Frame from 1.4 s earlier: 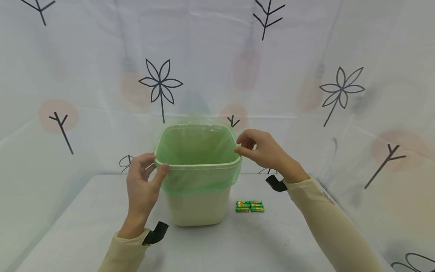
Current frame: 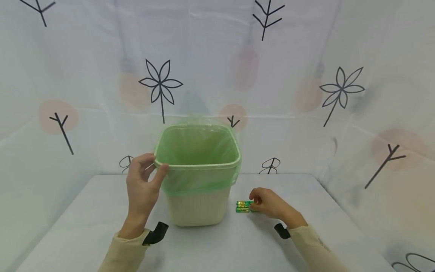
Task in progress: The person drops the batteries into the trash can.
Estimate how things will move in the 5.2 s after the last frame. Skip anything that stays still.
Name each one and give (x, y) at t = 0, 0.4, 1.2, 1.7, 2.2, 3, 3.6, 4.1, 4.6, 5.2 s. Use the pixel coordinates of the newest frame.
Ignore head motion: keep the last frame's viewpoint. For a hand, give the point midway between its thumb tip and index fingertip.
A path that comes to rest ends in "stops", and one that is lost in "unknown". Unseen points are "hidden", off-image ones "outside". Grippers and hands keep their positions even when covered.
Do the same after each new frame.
green and gold battery: hidden hidden (255, 213) (253, 218) (252, 219) (259, 165) (224, 142) (206, 146) (203, 152) hidden
right hand: (256, 205) (259, 209) (260, 216) (258, 222) (258, 222) (264, 171) (230, 146) (212, 150) (208, 156) (206, 154)

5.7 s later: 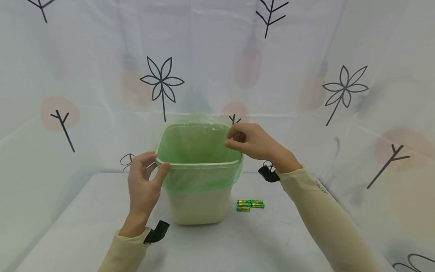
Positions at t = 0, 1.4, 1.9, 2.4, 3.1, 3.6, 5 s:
right hand: (233, 143) (249, 203) (246, 212) stops

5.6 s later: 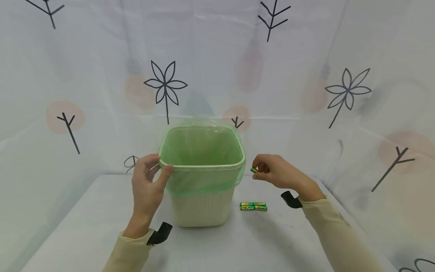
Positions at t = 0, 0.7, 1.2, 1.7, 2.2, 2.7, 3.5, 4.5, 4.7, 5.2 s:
green and gold battery: (255, 171) (226, 141) (207, 150) (206, 154) hidden hidden hidden hidden hidden hidden
right hand: (259, 175) (232, 145) (212, 153) (212, 157) (212, 153) (241, 142) (261, 182) (262, 206) (262, 209) (264, 212)

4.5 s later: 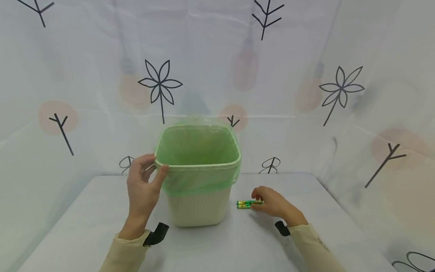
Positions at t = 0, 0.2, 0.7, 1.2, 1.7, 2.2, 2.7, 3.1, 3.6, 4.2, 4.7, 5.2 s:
green and gold battery: (257, 206) (257, 206) (257, 207) (254, 210) (253, 214) (253, 212) (254, 187) (253, 155) (226, 137) (206, 145) hidden hidden
right hand: (258, 205) (259, 207) (260, 210) (260, 215) (258, 217) (258, 216) (260, 192) (259, 161) (233, 143) (212, 149) stops

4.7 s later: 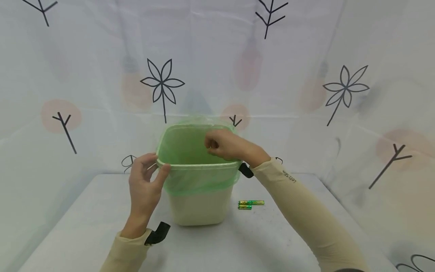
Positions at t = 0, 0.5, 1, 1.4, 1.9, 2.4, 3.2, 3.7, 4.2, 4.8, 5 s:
green and gold battery: (245, 207) (245, 207) (245, 207) (245, 207) (245, 207) (245, 207) (244, 209) (243, 213) (241, 218) (247, 196) (252, 178)
right hand: (213, 151) (213, 150) (238, 144) (256, 159) (254, 184) (251, 202) (249, 212) (247, 218) (246, 221) (253, 201) (258, 183)

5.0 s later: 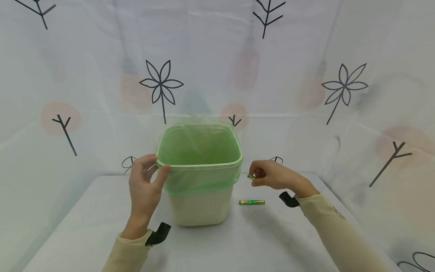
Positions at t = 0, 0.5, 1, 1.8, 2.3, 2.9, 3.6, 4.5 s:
green and gold battery: (251, 178) (248, 144) (221, 141) (202, 153) hidden hidden hidden hidden
right hand: (258, 182) (254, 149) (228, 145) (209, 156) (207, 155) (222, 147) (258, 162) (259, 193)

